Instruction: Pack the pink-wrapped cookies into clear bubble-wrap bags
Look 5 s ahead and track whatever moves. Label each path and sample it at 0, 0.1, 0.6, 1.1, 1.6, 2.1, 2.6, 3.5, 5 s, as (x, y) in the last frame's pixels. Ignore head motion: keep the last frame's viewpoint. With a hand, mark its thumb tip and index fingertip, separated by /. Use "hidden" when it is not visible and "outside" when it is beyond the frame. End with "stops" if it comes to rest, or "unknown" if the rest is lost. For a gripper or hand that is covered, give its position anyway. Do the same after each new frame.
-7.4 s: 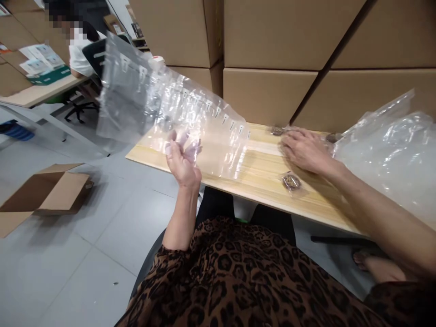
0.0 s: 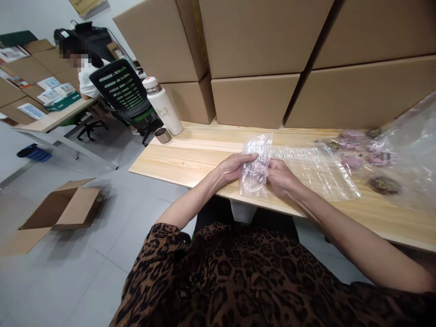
clear air-column wrap sheet with printed marks: (290, 171) (287, 170) (278, 147) (279, 151) (267, 165) (254, 162) (255, 148) (248, 157) (248, 156)
left hand: (261, 157)/(258, 155) (262, 156)/(258, 154) (256, 150)/(252, 150) (243, 153)/(255, 150) (262, 157)/(259, 155) (254, 150)/(253, 152) (259, 152)/(262, 151) (259, 146)/(251, 145) (261, 161)/(256, 153)
right hand: (245, 166)/(247, 163) (247, 165)/(248, 163) (252, 177)/(250, 151) (255, 174)/(254, 151) (258, 175)/(253, 165) (261, 175)/(254, 159) (259, 176)/(258, 150) (264, 171)/(270, 162) (273, 136)/(251, 143)

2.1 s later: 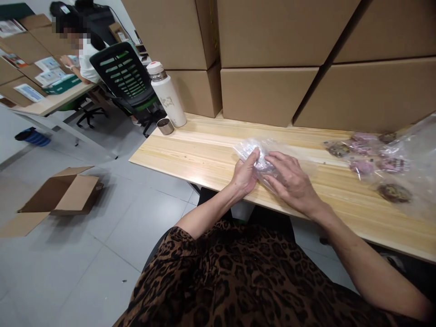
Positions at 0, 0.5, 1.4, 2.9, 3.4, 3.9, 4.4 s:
clear air-column wrap sheet with printed marks: (262, 160) (265, 145) (257, 154) (265, 152) (253, 143) (213, 122) (218, 125)
left hand: (261, 147)/(260, 149) (266, 149)/(270, 148) (267, 143)/(258, 142) (271, 159)/(265, 150) (257, 143)/(254, 138) unknown
right hand: (266, 174)/(260, 157) (264, 174)/(265, 148) (270, 170)/(276, 161) (284, 133)/(260, 140) (267, 128)/(254, 134) (217, 123)/(221, 124) (220, 127)/(222, 120)

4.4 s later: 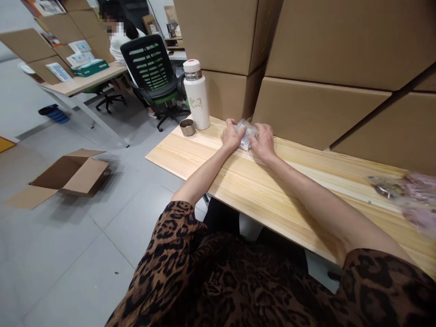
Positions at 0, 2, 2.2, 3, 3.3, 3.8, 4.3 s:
wide clear plastic wrap sheet: hidden hidden hidden (324, 215) (350, 225) (345, 227) (339, 225)
brown cookie in clear wrapper: outside outside outside outside (406, 187) (280, 177) (276, 177)
left hand: (243, 128)/(236, 123) (292, 142)/(286, 140) (386, 210)/(372, 177) (260, 177)/(261, 168) (265, 191)/(271, 172) (273, 175)/(278, 179) (276, 185)/(280, 178)

